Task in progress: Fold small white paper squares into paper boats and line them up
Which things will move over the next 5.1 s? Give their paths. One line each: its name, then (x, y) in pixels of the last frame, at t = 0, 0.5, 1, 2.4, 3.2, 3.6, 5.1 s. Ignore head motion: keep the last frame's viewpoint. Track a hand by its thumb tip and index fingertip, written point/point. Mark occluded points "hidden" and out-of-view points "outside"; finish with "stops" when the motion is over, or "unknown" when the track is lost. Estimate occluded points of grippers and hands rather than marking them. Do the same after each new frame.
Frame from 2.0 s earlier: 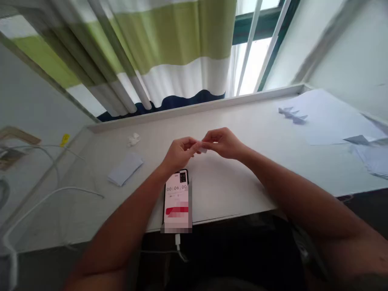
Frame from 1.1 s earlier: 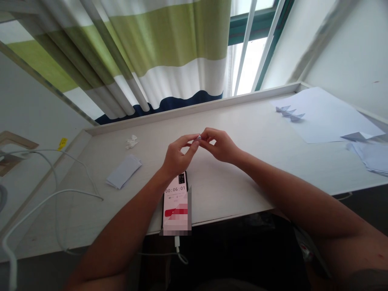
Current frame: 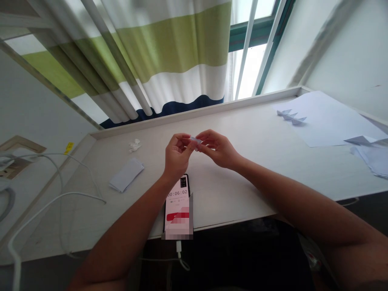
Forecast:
left hand: (200, 141)/(191, 138) (202, 144)/(190, 147) (195, 138)/(197, 144) (201, 145)/(199, 151) (199, 147)/(200, 142) (200, 144)/(195, 144) (201, 144)/(197, 143)
right hand: (194, 147)/(195, 141) (194, 149)/(197, 145) (197, 141)/(200, 145) (196, 147)/(203, 152) (198, 140)/(197, 145) (198, 142)/(199, 143) (198, 142)/(206, 137)

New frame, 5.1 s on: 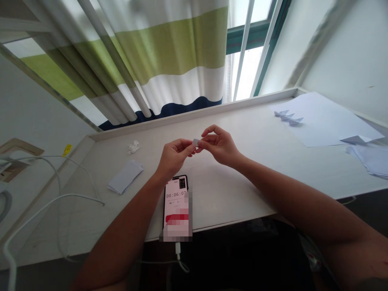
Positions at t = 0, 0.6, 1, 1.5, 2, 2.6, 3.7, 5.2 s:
right hand: (197, 143)/(204, 138) (195, 142)/(201, 150) (196, 142)/(200, 149) (197, 147)/(199, 146) (197, 146)/(198, 146) (195, 149)/(197, 146) (196, 144)/(199, 147) (201, 137)/(202, 136)

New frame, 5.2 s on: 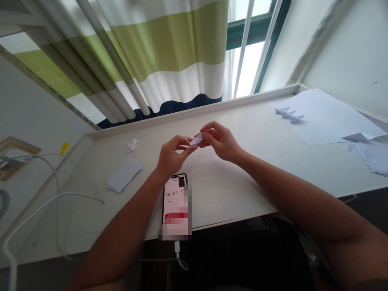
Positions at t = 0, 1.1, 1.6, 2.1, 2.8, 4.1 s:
small white paper boat: (196, 139) (195, 141) (196, 142) (199, 144) (196, 146) (197, 153)
right hand: (200, 134)/(201, 133) (197, 144)/(204, 140) (196, 145)/(197, 139) (197, 146)/(201, 149) (196, 146)/(195, 145) (195, 148)/(197, 150)

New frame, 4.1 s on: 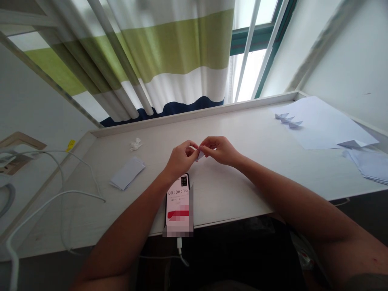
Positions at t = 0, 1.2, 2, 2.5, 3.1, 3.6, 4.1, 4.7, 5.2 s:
small white paper boat: (199, 154) (201, 142) (310, 128) (309, 124) hidden hidden hidden (307, 132) (307, 132)
small white paper square: (128, 173) (128, 173) (128, 173) (128, 173) (128, 173) (128, 173) (126, 176) (140, 162) (201, 137)
left hand: (202, 151)/(199, 150) (196, 146)/(195, 144) (297, 133)/(300, 136) (281, 124)/(282, 115) (120, 194)/(121, 180) (124, 189)/(128, 182) (122, 189)/(123, 177) (126, 169)/(129, 160) (195, 127)/(195, 134)
right hand: (198, 149)/(200, 151) (203, 138)/(204, 140) (311, 126)/(314, 127) (300, 120)/(306, 122) (137, 181)/(125, 179) (134, 177)/(136, 180) (128, 181)/(130, 180) (122, 154)/(123, 157) (201, 132)/(206, 137)

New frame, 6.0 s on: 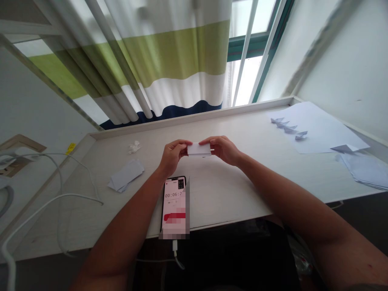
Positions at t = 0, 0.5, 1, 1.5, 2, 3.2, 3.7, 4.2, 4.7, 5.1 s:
left hand: (189, 144)/(192, 146) (197, 151)/(191, 134) (199, 149)/(195, 152) (200, 150)/(197, 151) (201, 149)/(197, 151) (199, 148)/(195, 152) (200, 148)/(196, 154) (198, 147)/(195, 151) (197, 148)/(196, 145) (199, 153)/(198, 149)
right hand: (205, 142)/(200, 145) (200, 150)/(199, 151) (201, 151)/(201, 148) (201, 145)/(203, 149) (201, 146)/(203, 149) (200, 145)/(201, 155) (199, 148)/(202, 156) (200, 147)/(200, 153) (201, 145)/(199, 144) (201, 148)/(202, 147)

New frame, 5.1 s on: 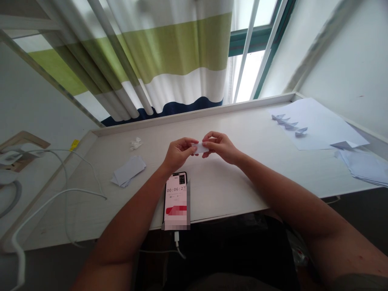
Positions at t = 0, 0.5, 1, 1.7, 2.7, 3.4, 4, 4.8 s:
small white paper square: (201, 148) (198, 141) (198, 143) (202, 149) (198, 143) (198, 146) (198, 144) (194, 142)
left hand: (199, 149)/(199, 145) (200, 145)/(196, 148) (200, 147)/(196, 150) (203, 151)/(198, 154) (200, 145)/(195, 150) (199, 144)/(196, 152) (199, 144)/(198, 149) (198, 145)/(192, 148)
right hand: (201, 144)/(202, 142) (199, 146)/(201, 146) (199, 146)/(200, 151) (200, 141)/(203, 148) (199, 144)/(206, 158) (196, 158)/(197, 140) (196, 155)/(196, 139) (199, 149)/(197, 149)

